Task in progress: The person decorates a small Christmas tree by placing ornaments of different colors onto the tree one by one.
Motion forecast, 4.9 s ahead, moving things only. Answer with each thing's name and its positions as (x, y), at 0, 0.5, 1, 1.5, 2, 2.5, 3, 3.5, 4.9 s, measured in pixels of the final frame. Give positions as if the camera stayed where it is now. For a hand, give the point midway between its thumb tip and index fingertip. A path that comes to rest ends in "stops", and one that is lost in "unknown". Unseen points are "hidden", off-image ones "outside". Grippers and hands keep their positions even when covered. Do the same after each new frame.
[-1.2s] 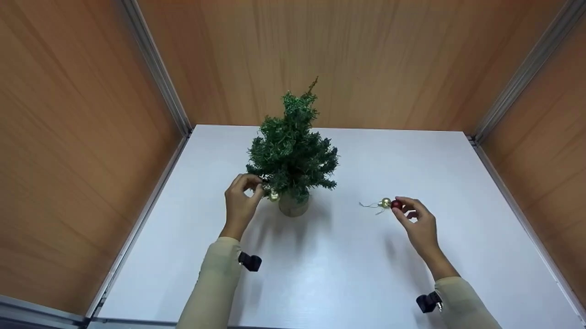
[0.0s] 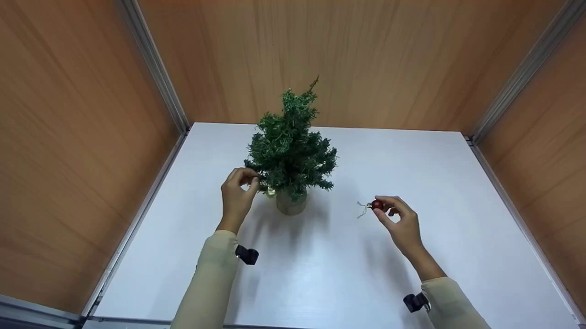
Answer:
red ball ornament: (377, 206) (370, 206) (367, 205) (364, 204) (362, 204) (358, 203) (358, 202) (355, 200) (347, 201)
left hand: (252, 176) (253, 179) (254, 184) (254, 189) (255, 192) (259, 195) (272, 198) (291, 199) (325, 207)
right hand: (371, 204) (364, 204) (360, 204) (357, 203) (355, 203) (352, 202) (352, 201) (348, 200) (340, 199)

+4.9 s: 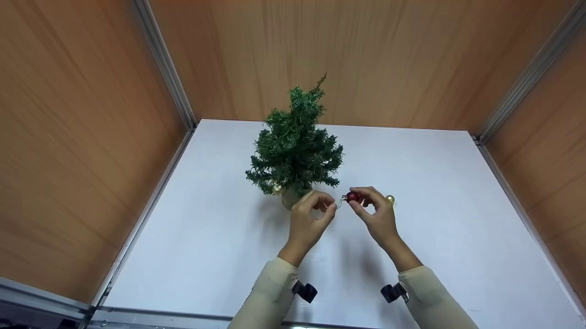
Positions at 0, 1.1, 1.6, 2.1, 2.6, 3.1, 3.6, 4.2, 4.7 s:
red ball ornament: (353, 197) (349, 198) (348, 199) (348, 199) (348, 199) (347, 201) (347, 203) (345, 207) (340, 214)
right hand: (346, 195) (343, 197) (342, 197) (342, 198) (342, 199) (341, 200) (341, 201) (339, 206) (333, 213)

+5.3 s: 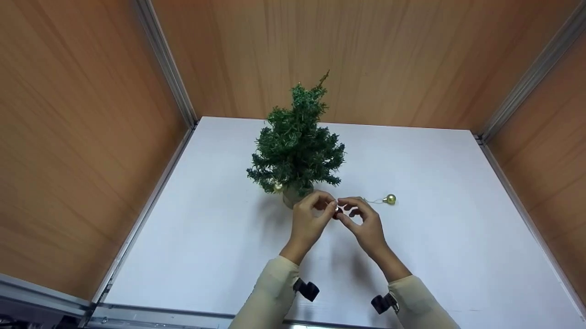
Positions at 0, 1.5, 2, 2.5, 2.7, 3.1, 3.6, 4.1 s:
red ball ornament: (338, 214) (337, 216) (333, 212) (327, 206) (323, 205) (317, 206) (312, 208) (307, 209)
left hand: (330, 203) (330, 201) (326, 197) (318, 190) (314, 190) (308, 191) (302, 193) (298, 195)
right hand: (334, 207) (332, 202) (330, 198) (323, 192) (320, 192) (315, 192) (309, 194) (304, 195)

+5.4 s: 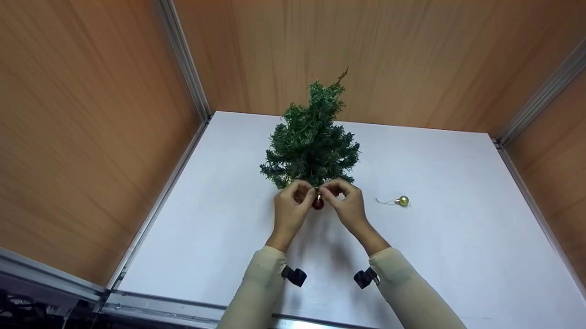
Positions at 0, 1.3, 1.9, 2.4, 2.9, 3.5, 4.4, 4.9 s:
left hand: (309, 190) (311, 194) (311, 195) (299, 195) (287, 197) (285, 188) (278, 180) (276, 178)
right hand: (317, 189) (319, 193) (322, 193) (335, 192) (349, 191) (359, 192) (380, 193) (391, 193)

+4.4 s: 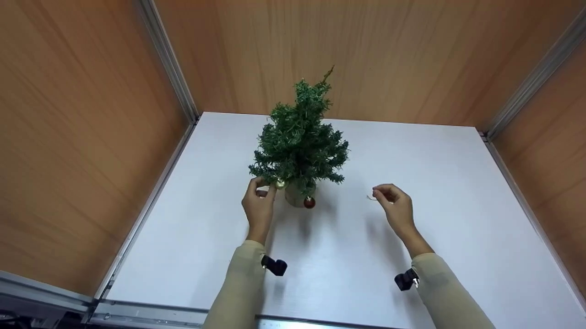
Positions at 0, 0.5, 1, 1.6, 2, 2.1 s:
right hand: (370, 190) (381, 190) (391, 190) stops

